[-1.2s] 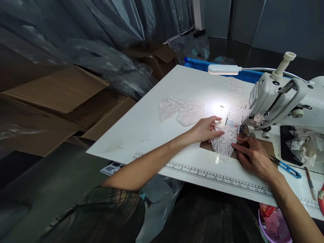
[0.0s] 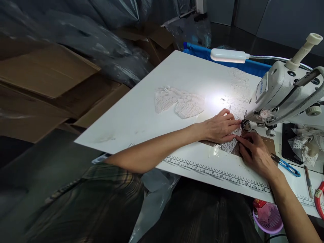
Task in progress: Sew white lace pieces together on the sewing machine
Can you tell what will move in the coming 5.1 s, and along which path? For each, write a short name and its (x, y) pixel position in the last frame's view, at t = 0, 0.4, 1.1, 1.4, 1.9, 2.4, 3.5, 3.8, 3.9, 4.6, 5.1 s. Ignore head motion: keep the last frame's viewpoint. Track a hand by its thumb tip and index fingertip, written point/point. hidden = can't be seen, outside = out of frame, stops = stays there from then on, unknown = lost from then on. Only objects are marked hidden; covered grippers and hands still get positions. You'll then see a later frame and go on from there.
white lace piece: (231, 141) (232, 140) (233, 140) (233, 141) (236, 138) (237, 134) (239, 126) (238, 125) (238, 125) (239, 121) (238, 121)
left hand: (236, 136)/(239, 130) (236, 136)/(239, 131) (236, 136)/(240, 130) (236, 135)/(241, 130) (237, 135)/(237, 134) (237, 136)/(238, 129) (237, 137)/(231, 136) (237, 138)/(231, 136) (237, 136)/(231, 135) (237, 135)/(234, 138) (237, 139)/(233, 140)
right hand: (241, 144)/(234, 137) (241, 143)/(233, 137) (242, 142)/(234, 138) (241, 142)/(234, 136) (241, 140)/(236, 133) (244, 139)/(239, 129) (250, 138)/(245, 130) (238, 144)/(239, 136) (238, 143)/(238, 136) (242, 146)/(234, 140) (245, 141)/(238, 132)

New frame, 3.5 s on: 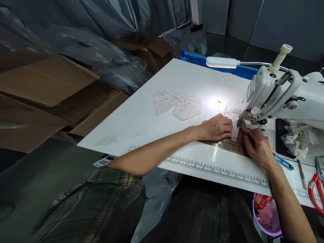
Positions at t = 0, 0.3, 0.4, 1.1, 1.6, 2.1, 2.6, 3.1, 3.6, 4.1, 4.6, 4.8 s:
white lace piece: (234, 126) (234, 125) (234, 125) (234, 120) (234, 121) (233, 117) (231, 113) (230, 111) (231, 109) (230, 107) (235, 109) (234, 106)
left hand: (233, 135)/(228, 135) (233, 137)/(228, 135) (233, 135)/(228, 135) (233, 133)/(230, 136) (233, 137)/(230, 139) (231, 139)/(227, 140) (229, 139)/(231, 136) (230, 137)/(233, 133) (231, 135)/(236, 128) (231, 135)/(237, 124) (234, 121)/(239, 110) (240, 101)/(238, 105)
right hand: (245, 136)/(240, 129) (234, 142)/(235, 135) (234, 141)/(234, 135) (238, 143)/(230, 139) (241, 139)/(234, 131) (241, 140)/(233, 134) (241, 136)/(234, 129) (241, 138)/(234, 129) (247, 130)/(242, 131) (245, 133)/(242, 130) (242, 136)/(241, 127) (243, 135)/(241, 128)

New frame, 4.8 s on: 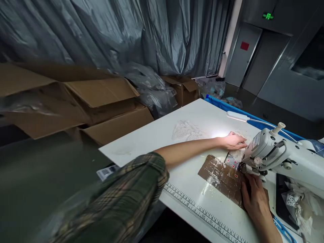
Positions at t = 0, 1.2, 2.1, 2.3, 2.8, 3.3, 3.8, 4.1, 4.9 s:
white lace piece: (190, 131) (192, 132) (227, 184) (229, 198) (234, 178) (234, 183) (224, 179) stops
left hand: (245, 145)/(243, 148) (206, 142)/(201, 143) (235, 200)/(237, 177) (231, 184)/(239, 169) (225, 169)/(228, 168) (233, 168)/(231, 170) (227, 176)/(227, 161) stops
right hand: (244, 182)/(242, 173) (243, 183)/(244, 175) (221, 205)/(223, 217) (225, 214)/(225, 210) (245, 179)/(248, 185) (240, 179)/(244, 184) (238, 183)/(234, 173) (237, 183)/(235, 171) (239, 190)/(231, 180)

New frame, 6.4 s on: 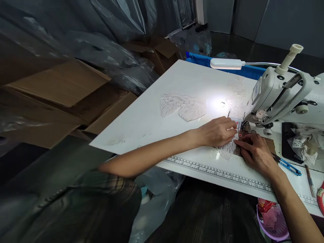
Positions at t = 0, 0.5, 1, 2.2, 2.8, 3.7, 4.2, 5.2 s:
white lace piece: (228, 144) (229, 144) (231, 142) (235, 139) (238, 136) (239, 129) (237, 131) (238, 127)
left hand: (233, 133)/(233, 135) (235, 139)/(238, 135) (235, 137)/(240, 130) (235, 138)/(237, 135) (237, 137)/(239, 129) (235, 141)/(235, 142) (236, 133)/(236, 137) (237, 139)/(233, 142)
right hand: (242, 147)/(232, 141) (242, 147)/(233, 139) (242, 144)/(235, 137) (243, 143)/(237, 136) (243, 139)/(239, 130) (251, 139)/(247, 129) (248, 141)/(241, 136) (248, 138)/(241, 133)

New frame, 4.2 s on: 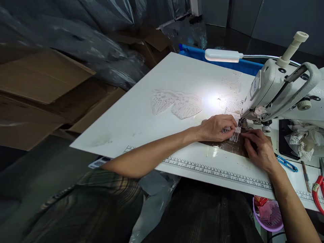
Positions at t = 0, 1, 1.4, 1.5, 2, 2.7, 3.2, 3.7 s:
white lace piece: (234, 128) (236, 124) (235, 117) (235, 117) (233, 111) (233, 108) stops
left hand: (233, 131)/(233, 134) (234, 137)/(230, 140) (231, 140)/(228, 141) (231, 140)/(228, 141) (231, 140)/(232, 137) (232, 139)/(234, 131) (233, 138)/(236, 128) (234, 138)/(238, 126)
right hand: (246, 139)/(239, 134) (245, 135)/(238, 130) (244, 138)/(235, 134) (243, 138)/(235, 134) (242, 137)/(236, 129) (243, 138)/(236, 129) (249, 133)/(244, 129) (246, 132)/(243, 130)

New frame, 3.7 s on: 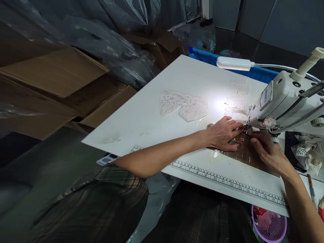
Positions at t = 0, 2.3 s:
left hand: (238, 144)/(243, 132) (243, 167)/(258, 167)
right hand: (252, 139)/(248, 136) (251, 233)/(254, 242)

